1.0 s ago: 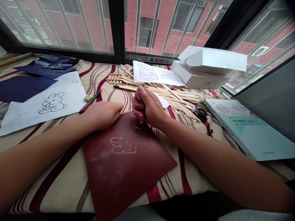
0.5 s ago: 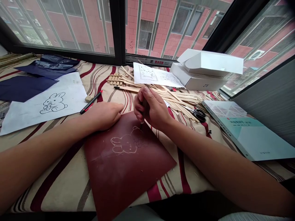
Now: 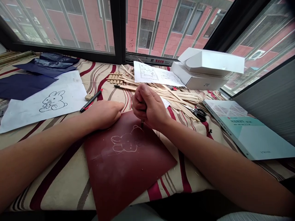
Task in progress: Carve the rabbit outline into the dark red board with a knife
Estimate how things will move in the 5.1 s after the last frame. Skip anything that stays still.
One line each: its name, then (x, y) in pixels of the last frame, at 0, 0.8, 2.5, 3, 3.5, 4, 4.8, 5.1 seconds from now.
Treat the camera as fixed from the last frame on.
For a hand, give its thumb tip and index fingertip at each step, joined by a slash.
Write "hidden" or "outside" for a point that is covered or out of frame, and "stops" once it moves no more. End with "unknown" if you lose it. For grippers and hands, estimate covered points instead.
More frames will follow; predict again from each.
wooden-handled carving knife: (142, 108) (138, 108) (134, 111) (130, 113) (145, 107) (145, 107) (136, 106) (137, 107)
right hand: (133, 83)/(142, 100) (126, 82)/(137, 100) (120, 81)/(132, 108) (110, 94)/(128, 113) (138, 80)/(145, 104) (137, 79)/(142, 102) (123, 84)/(139, 102) (125, 86)/(141, 104)

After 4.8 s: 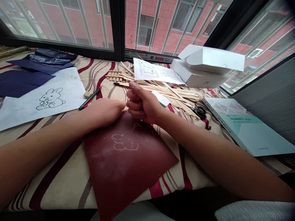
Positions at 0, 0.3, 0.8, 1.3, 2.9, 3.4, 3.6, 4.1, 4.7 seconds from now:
dark red board: (127, 156) (127, 156) (127, 156) (126, 155) hidden (124, 156) (125, 155) (119, 154) hidden
wooden-handled carving knife: (137, 103) (138, 104) (138, 104) (141, 103) (153, 97) (161, 118) (154, 108) (149, 166) (166, 106)
right hand: (124, 81)/(140, 99) (125, 82)/(142, 101) (130, 82)/(138, 98) (132, 78)/(141, 99) (141, 64)/(150, 105) (130, 96)/(149, 112) (130, 98)/(145, 109) (131, 192)/(132, 184) (147, 86)/(155, 108)

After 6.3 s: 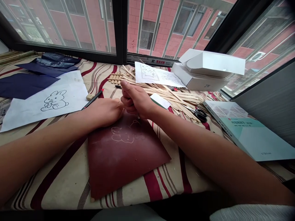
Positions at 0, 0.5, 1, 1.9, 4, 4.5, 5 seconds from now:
wooden-handled carving knife: (132, 102) (134, 102) (134, 101) (136, 107) (125, 108) (133, 103) (134, 102)
right hand: (118, 79)/(132, 95) (122, 75)/(133, 94) (123, 78)/(133, 95) (122, 82)/(133, 102) (105, 86)/(125, 102) (117, 83)/(130, 99) (122, 80)/(131, 96)

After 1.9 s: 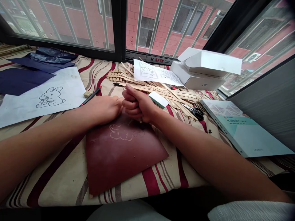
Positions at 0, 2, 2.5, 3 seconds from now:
wooden-handled carving knife: (135, 105) (124, 105) (131, 101) (133, 100)
right hand: (120, 79)/(132, 100) (103, 82)/(123, 100) (115, 80)/(129, 96) (121, 78)/(130, 94)

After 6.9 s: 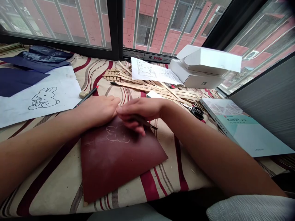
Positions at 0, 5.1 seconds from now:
wooden-handled carving knife: (140, 120) (132, 100)
right hand: (108, 106)/(131, 114) (110, 76)/(128, 98)

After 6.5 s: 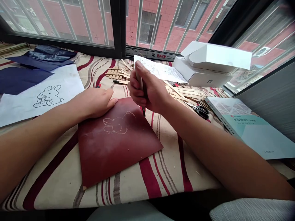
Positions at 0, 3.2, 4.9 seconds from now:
wooden-handled carving knife: (142, 90) (119, 101) (125, 95)
right hand: (132, 47)/(139, 86) (91, 80)/(120, 98) (105, 70)/(125, 91)

